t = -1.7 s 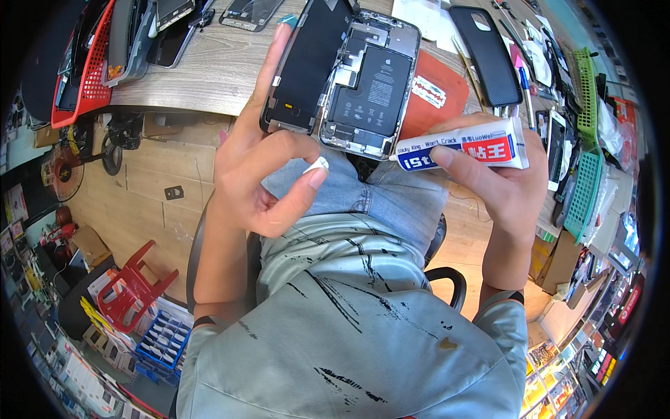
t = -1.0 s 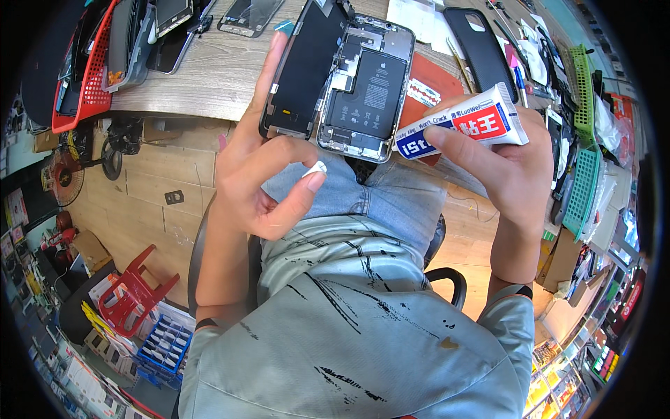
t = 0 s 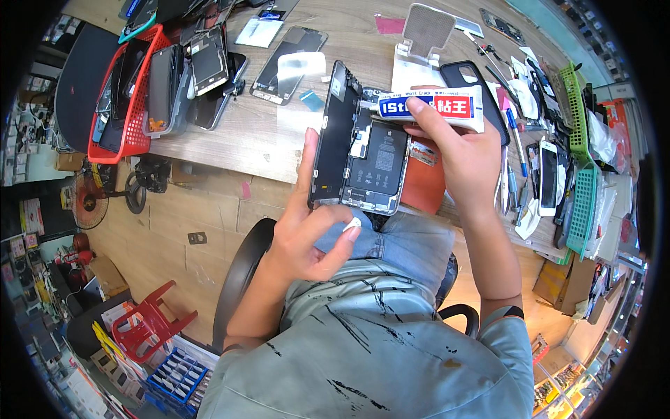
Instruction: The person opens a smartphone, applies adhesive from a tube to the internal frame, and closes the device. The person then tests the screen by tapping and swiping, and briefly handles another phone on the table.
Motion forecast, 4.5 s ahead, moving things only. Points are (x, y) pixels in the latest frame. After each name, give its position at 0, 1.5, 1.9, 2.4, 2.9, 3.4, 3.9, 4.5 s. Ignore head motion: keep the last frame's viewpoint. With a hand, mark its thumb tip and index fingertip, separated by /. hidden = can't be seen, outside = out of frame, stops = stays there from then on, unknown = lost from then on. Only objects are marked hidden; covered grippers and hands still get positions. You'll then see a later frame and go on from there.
white, blue and red adhesive tube: (429, 107) (418, 119) (414, 117) (410, 114) (408, 115) (406, 117) stops
small white tube cap: (353, 224) (343, 182) (341, 172) (343, 171) (342, 171) (343, 171) (346, 172) (351, 172)
left hand: (350, 224)/(348, 215) (343, 187)/(333, 179) (339, 178)/(331, 170) (343, 175)/(333, 166) (342, 174)/(332, 165) (342, 175)/(334, 168) (346, 174)/(336, 165) (352, 173)/(340, 164)
right hand: (415, 105)/(416, 99) (403, 116)/(405, 110) (400, 115)/(401, 108) (396, 113)/(398, 106) (394, 115)/(397, 110) (392, 121)/(395, 115) stops

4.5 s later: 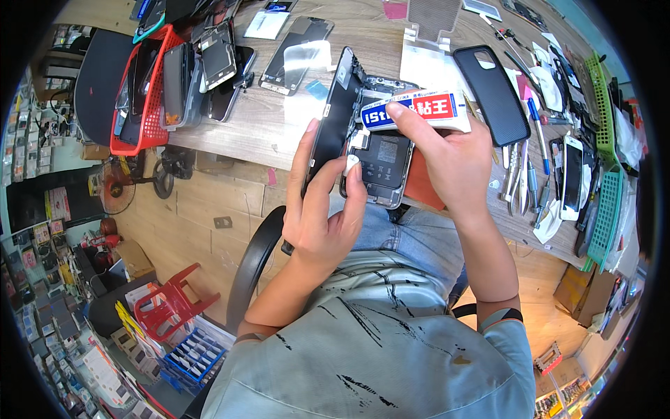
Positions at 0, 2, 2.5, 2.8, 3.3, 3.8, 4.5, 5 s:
white, blue and red adhesive tube: (411, 110) (410, 147) (416, 112) (415, 109) (415, 104) (414, 101) (457, 105) (464, 154)
small white tube cap: (352, 163) (346, 167) (349, 164) (349, 165) (352, 164) (350, 164) (355, 165) (374, 181)
left hand: (354, 165)/(341, 155) (347, 170)/(334, 162) (349, 169)/(336, 158) (351, 168)/(337, 158) (350, 165)/(340, 156) (349, 164)/(339, 154) (355, 168)/(343, 159) (374, 187)/(363, 174)
right hand: (395, 110)/(398, 109) (391, 146)/(393, 131) (400, 112)/(402, 111) (399, 108)/(401, 107) (400, 102)/(404, 100) (399, 98)/(403, 92) (463, 105)/(445, 92) (457, 165)/(440, 141)

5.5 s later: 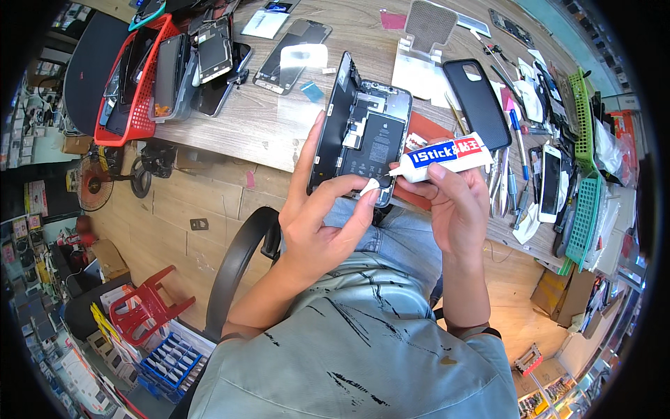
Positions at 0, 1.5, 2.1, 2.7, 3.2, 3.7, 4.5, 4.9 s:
white, blue and red adhesive tube: (444, 156) (444, 132) (440, 133) (433, 140) (434, 141) (436, 140) (485, 143) (553, 156)
small white tube cap: (370, 186) (374, 190) (375, 191) (376, 190) (377, 190) (403, 187) (439, 184) (514, 161)
right hand: (432, 165)/(425, 144) (421, 161)/(428, 122) (423, 152)/(421, 128) (424, 148)/(417, 135) (427, 148)/(419, 135) (426, 151)/(421, 133) (466, 158)/(469, 128) (533, 148)/(548, 148)

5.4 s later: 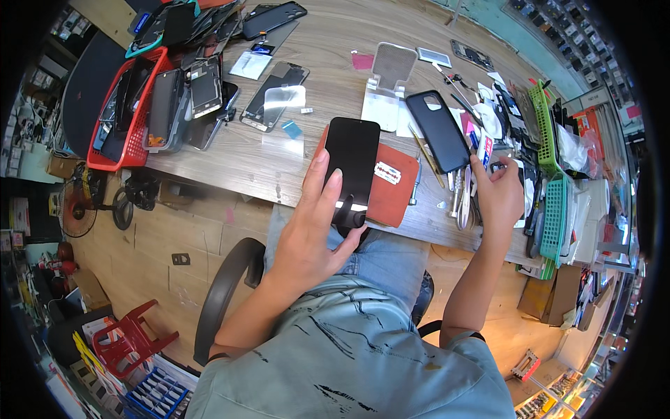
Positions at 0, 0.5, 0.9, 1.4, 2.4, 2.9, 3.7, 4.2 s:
smartphone with floral lock screen: (350, 171) (346, 171) (346, 173) (346, 176) (356, 159) stops
left hand: (358, 226)/(338, 166) (341, 217)/(302, 144) (334, 117)/(334, 111) (339, 120)/(340, 121) (357, 132)/(337, 95) (352, 132)/(338, 95) (342, 126)/(342, 97) (343, 126)/(344, 96)
right hand: (475, 159)/(501, 163) (349, 252)/(386, 212) (333, 253)/(384, 194) (347, 246)/(375, 194) (354, 229)/(393, 173) (350, 225)/(398, 162) stops

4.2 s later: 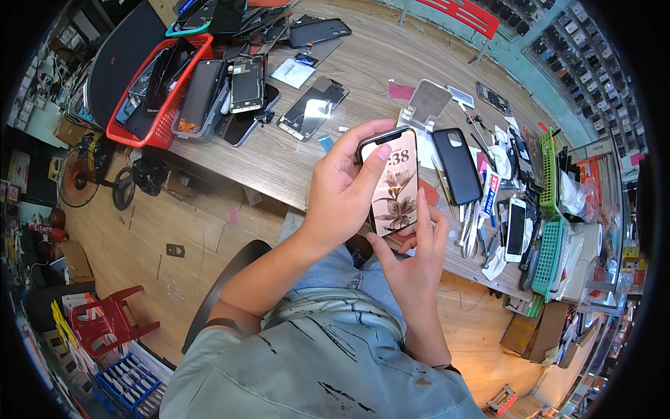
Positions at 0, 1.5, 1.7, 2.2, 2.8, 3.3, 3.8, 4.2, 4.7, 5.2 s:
right hand: (371, 239)/(423, 188) (379, 242)/(427, 191) (380, 242)/(428, 190) (380, 240)/(428, 189) (381, 241)/(426, 190) (382, 245)/(427, 194) stops

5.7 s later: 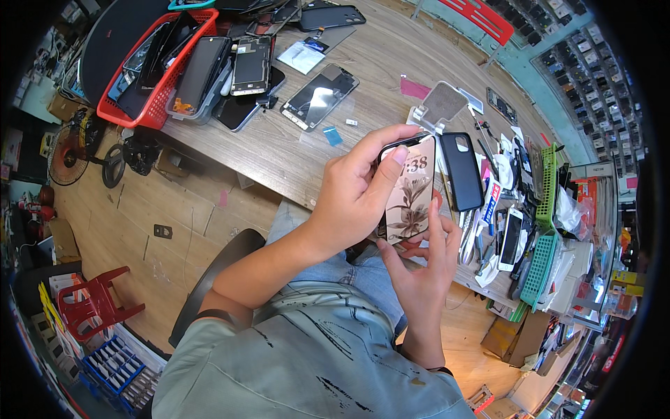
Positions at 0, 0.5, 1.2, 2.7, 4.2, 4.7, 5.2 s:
smartphone with floral lock screen: (407, 189) (406, 189) (407, 190) (410, 192) (411, 193) (407, 194) (417, 206)
left hand: (402, 155)/(410, 132) (401, 155)/(410, 132) (403, 159)/(410, 130) (408, 173)/(412, 136) (415, 214)/(412, 133) (359, 164)/(419, 136) (429, 230)/(426, 156)
right hand: (383, 247)/(434, 198) (381, 245)/(431, 196) (382, 246)/(431, 198) (386, 249)/(423, 204) (382, 248)/(423, 207) (381, 248)/(421, 206) (381, 266)/(426, 225)

